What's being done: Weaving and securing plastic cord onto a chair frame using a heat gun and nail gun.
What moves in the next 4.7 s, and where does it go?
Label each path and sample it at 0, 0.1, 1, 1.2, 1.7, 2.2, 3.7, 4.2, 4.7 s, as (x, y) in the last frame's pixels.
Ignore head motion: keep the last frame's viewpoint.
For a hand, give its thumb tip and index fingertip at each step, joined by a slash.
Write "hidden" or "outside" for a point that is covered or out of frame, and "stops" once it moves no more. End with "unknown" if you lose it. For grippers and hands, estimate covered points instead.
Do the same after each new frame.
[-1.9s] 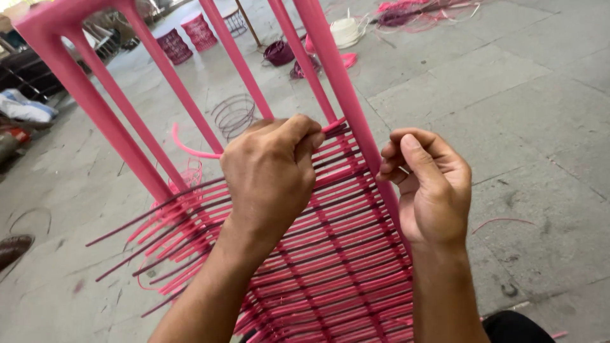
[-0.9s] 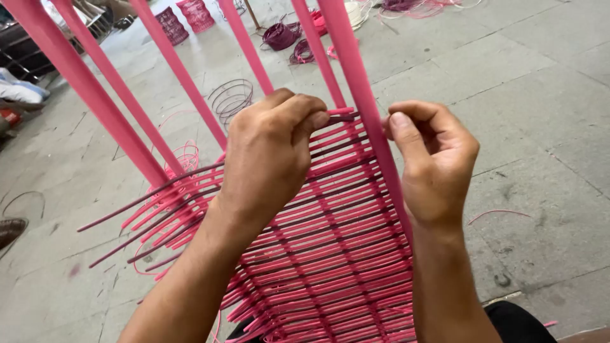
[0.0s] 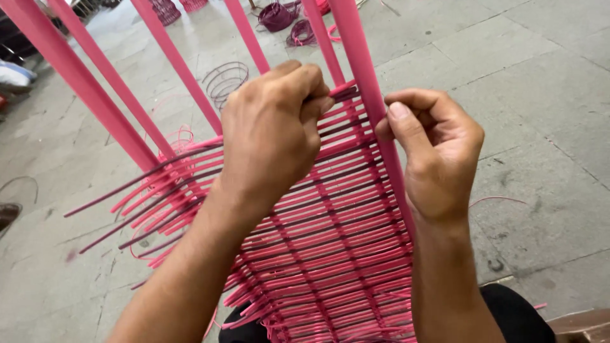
pink plastic cord strand: (335, 91) (214, 135) (215, 133) (214, 137) (212, 132) (349, 104) (230, 143) (229, 131) (224, 128)
short purple cord piece: (343, 95) (343, 98) (351, 109) (349, 109) (350, 114) (351, 112) (361, 109) (362, 100) (354, 98)
left hand: (321, 90)/(317, 101) (322, 93)/(313, 102) (339, 102)/(337, 102) (338, 101)/(337, 101) (338, 104)/(328, 113) (341, 106)/(328, 107) (330, 106)/(334, 110) (324, 97)/(337, 96) (317, 102)/(328, 91)
right hand: (397, 107)/(391, 100) (396, 108)/(390, 100) (366, 98)/(382, 80) (365, 93)/(382, 76) (363, 101)/(373, 82) (365, 101)/(372, 84) (419, 208)/(428, 188) unknown

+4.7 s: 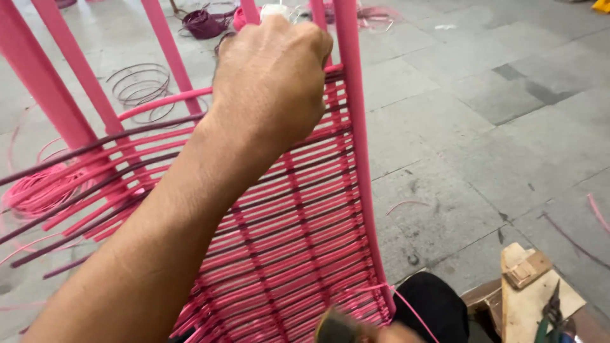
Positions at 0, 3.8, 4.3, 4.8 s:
pink plastic cord strand: (202, 91) (324, 64) (317, 66) (304, 71)
short purple cord piece: (333, 76) (314, 77) (313, 75) (304, 80)
left hand: (300, 76)/(309, 68) (290, 70)/(303, 64) (270, 76)/(285, 78) (264, 80)/(281, 76)

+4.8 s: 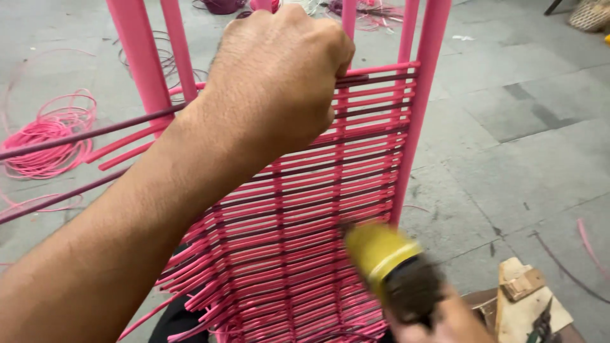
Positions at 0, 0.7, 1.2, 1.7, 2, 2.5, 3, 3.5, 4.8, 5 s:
pink plastic cord strand: (357, 72) (349, 71) (375, 85) (317, 89) (317, 89) (317, 89) (317, 89) (317, 89) (317, 89) (359, 85)
short purple cord piece: (350, 81) (349, 80) (355, 90) (345, 107) (359, 106) (354, 181) (345, 165) (328, 185) (351, 160) (362, 107)
yellow pneumatic nail gun: hidden (462, 175) hidden hidden hidden outside stops
left hand: (308, 74)/(325, 74) (315, 64)/(323, 74) (323, 89)/(341, 70) (331, 107)/(352, 58) (346, 110)/(372, 56) (378, 155)/(371, 142) (354, 157)/(344, 154) (338, 179)/(324, 178) (335, 171)/(339, 154) (347, 108)/(342, 104)

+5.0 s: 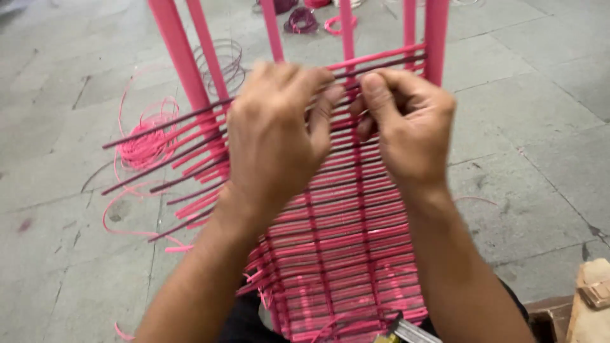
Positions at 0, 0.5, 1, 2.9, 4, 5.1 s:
pink plastic cord strand: (335, 67) (360, 67) (360, 64) (334, 81) (337, 66) (340, 54)
short purple cord piece: (347, 88) (358, 76) (356, 76) (335, 88) hidden hidden
yellow pneumatic nail gun: (396, 333) (396, 333) (396, 333) hidden (324, 156) (268, 161)
left hand: (328, 89)/(323, 86) (349, 74)/(347, 71) (344, 65)/(341, 65) (303, 85)/(311, 76) (314, 70)/(311, 50) (321, 67)/(315, 50)
right hand: (365, 82)/(356, 88) (375, 67)/(359, 81) (376, 75)/(363, 88) unknown

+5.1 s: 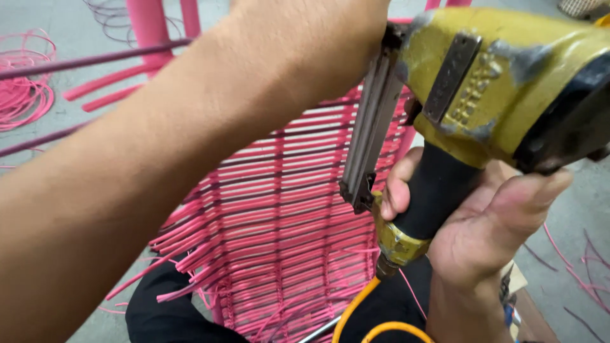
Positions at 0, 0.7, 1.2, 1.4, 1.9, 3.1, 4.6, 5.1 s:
pink plastic cord strand: (398, 21) (350, 48) (338, 51) (327, 48) (310, 41) hidden (317, 64) (317, 64)
short purple cord piece: hidden (374, 54) (379, 58) (371, 59) (415, 88) (368, 318) (387, 295) (390, 261)
yellow pneumatic nail gun: (457, 119) (354, 301) outside stops
second pink plastic cord strand: hidden hidden hidden hidden hidden hidden (359, 272) (367, 257)
left hand: (366, 34)/(363, 11) (352, 52)/(340, 33) (368, 75)/(367, 35) (355, 70)/(360, 31) (309, 79)/(311, 51) (246, 334)/(251, 338) (295, 313)/(293, 302) (327, 316)/(336, 282)
right hand: (568, 189)/(432, 100) (360, 328)/(363, 280) (394, 336)/(405, 310) (412, 175)/(428, 147) (411, 101)/(413, 96) (398, 295)/(389, 286) (416, 250)/(400, 225) (435, 238)/(425, 222)

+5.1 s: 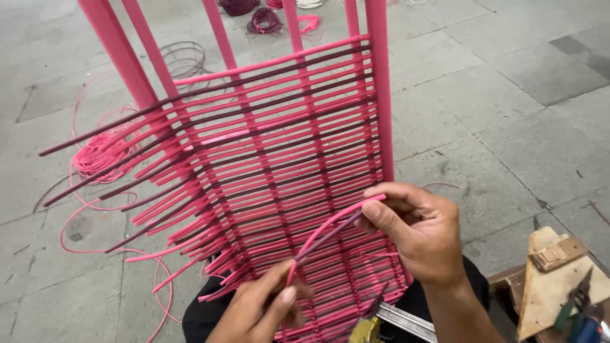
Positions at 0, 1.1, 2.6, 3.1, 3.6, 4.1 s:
short purple cord piece: (334, 232) (349, 143) (382, 48) (385, 50) hidden hidden
second pink plastic cord strand: (319, 231) (213, 150) (214, 146) (200, 137) (177, 118) hidden
left hand: (289, 286)/(303, 258) (380, 163)/(376, 151) (368, 38)/(363, 40) (359, 46)/(355, 56) (311, 59)/(309, 62) (465, 182)/(462, 178)
right hand: (374, 206)/(368, 192) (403, 122)/(411, 108) (425, 51)/(429, 37) (418, 99)/(431, 79) (374, 333)/(370, 317) outside

